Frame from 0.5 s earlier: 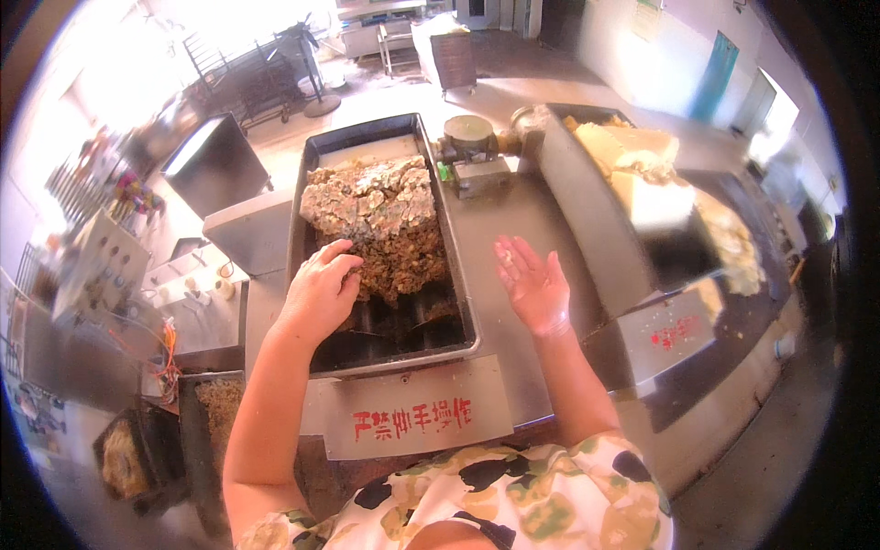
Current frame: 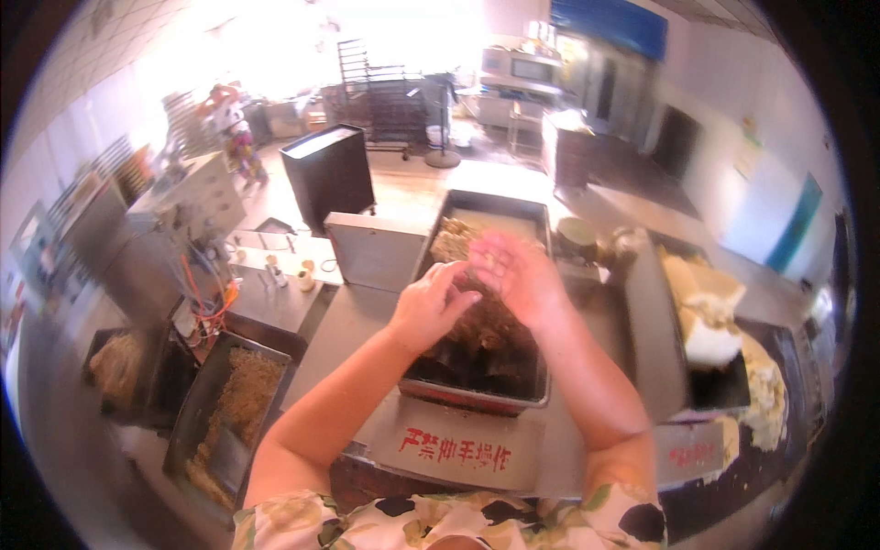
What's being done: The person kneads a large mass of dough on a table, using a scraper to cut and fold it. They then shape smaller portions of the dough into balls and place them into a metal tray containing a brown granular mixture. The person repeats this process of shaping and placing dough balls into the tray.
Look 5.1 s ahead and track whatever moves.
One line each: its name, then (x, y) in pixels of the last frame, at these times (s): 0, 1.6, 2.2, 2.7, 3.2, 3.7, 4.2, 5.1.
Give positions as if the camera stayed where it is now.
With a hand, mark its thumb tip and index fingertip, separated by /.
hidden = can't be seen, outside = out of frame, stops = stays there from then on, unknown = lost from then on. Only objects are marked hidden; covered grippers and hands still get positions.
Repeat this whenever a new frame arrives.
small bit of nut filling: (490, 260) (462, 275) (467, 274) (474, 273) hidden hidden hidden hidden
left hand: (475, 297)/(466, 267) (458, 278)/(458, 274) (464, 282)/(462, 281) (462, 282)/(467, 273) (441, 269)/(446, 257) (440, 268)/(438, 249) (519, 334)/(531, 278) (282, 390)/(278, 372)
right hand: (515, 235)/(485, 236) (467, 261)/(457, 260) (474, 257)/(465, 253) (482, 254)/(471, 246) (488, 251)/(475, 246) (517, 226)/(484, 229) (528, 230)/(470, 232) (437, 332)/(454, 316)

